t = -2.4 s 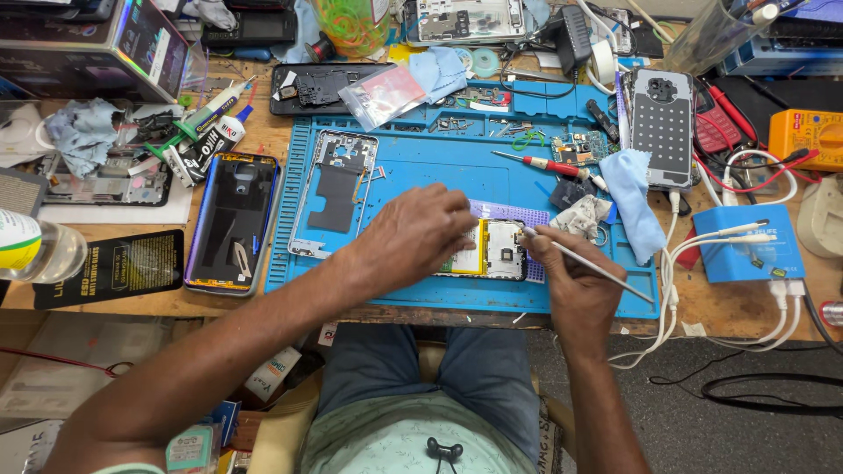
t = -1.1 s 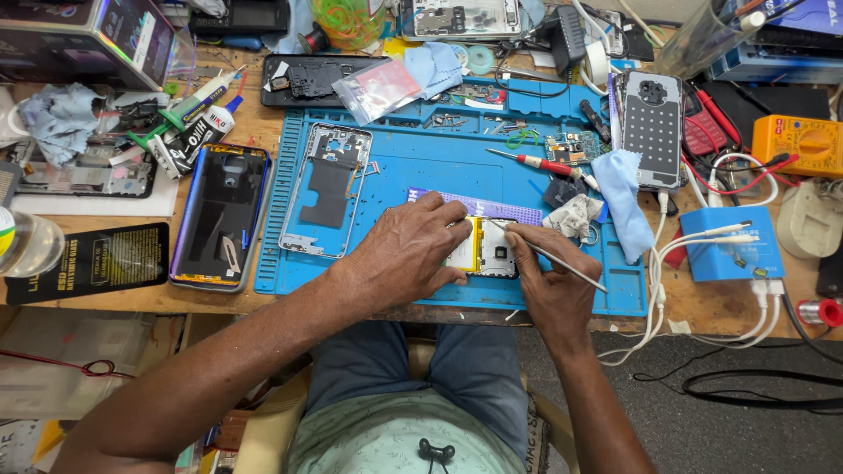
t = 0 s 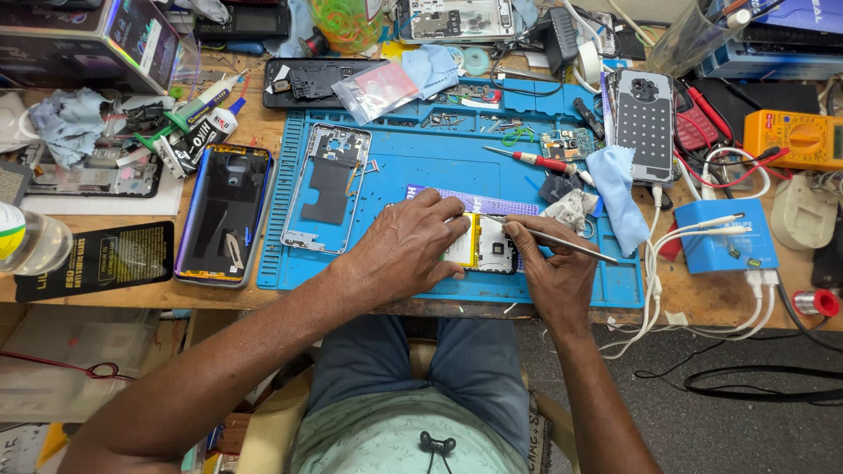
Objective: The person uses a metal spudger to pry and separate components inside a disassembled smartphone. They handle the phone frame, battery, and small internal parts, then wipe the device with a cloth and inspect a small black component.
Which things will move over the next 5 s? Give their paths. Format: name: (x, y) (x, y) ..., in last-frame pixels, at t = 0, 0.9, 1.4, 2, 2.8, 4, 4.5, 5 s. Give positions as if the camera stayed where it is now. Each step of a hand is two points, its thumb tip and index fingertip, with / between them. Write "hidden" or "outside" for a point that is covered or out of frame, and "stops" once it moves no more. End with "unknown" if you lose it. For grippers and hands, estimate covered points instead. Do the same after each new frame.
metal tweezers: (560, 242) (564, 243) (563, 243) (622, 233) (572, 245) (436, 389) (546, 400) (537, 382)
opened smartphone with yellow-edged battery: (469, 242) (468, 242) (467, 243) (452, 238) stops
left hand: (457, 277)/(459, 227) (457, 278)/(458, 229) (454, 277)/(457, 228) (369, 262)/(369, 251) (367, 274)/(370, 269) (419, 393)/(424, 380) (386, 320)/(381, 302) (367, 290)/(365, 287)
right hand: (510, 226)/(511, 217) (515, 225)/(516, 218) (515, 227)/(515, 220) (610, 265)/(623, 238) (493, 259)/(504, 232) (476, 451)/(469, 442) (491, 419)/(486, 402) (501, 375)/(503, 349)

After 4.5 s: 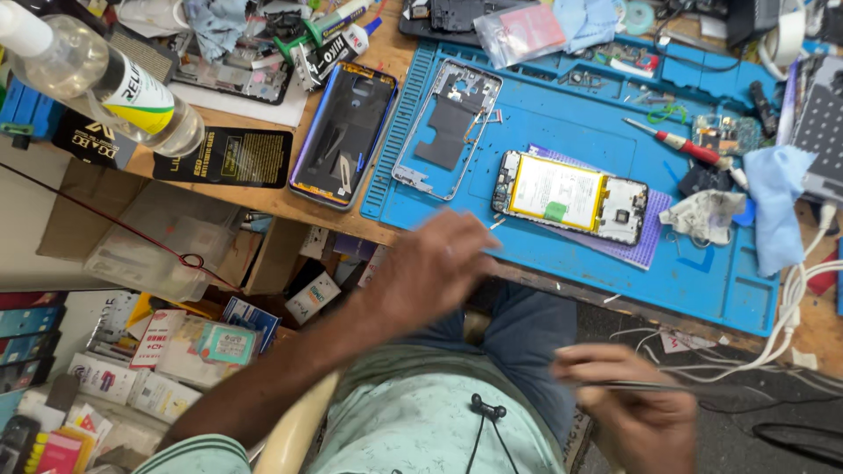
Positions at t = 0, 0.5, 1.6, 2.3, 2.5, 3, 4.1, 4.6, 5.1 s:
metal tweezers: (645, 386) (638, 366) (572, 316) stops
small thin flex strip with white tip: (495, 225) (495, 225) (505, 243) stops
left hand: (494, 266)/(494, 247) (472, 234)/(472, 230) (468, 266)/(501, 241) stops
right hand: (575, 389)/(572, 372) (597, 350)/(603, 325) (538, 284)/(542, 268) (535, 284)/(540, 269) stops

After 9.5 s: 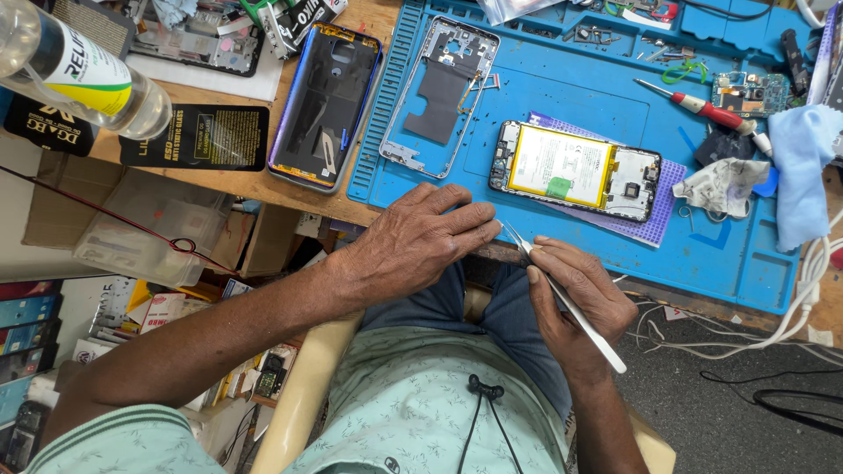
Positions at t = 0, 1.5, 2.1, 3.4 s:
metal tweezers: (564, 298) (555, 295) (561, 288) (590, 281)
small thin flex strip with white tip: (501, 224) (495, 225) (495, 224) (516, 204)
left hand: (461, 248)/(495, 221) (451, 247)/(490, 222) (452, 243)/(488, 223) (495, 210)/(489, 182)
right hand: (529, 266)/(535, 253) (520, 266)/(528, 250) (530, 260)/(541, 242) (534, 232)/(572, 222)

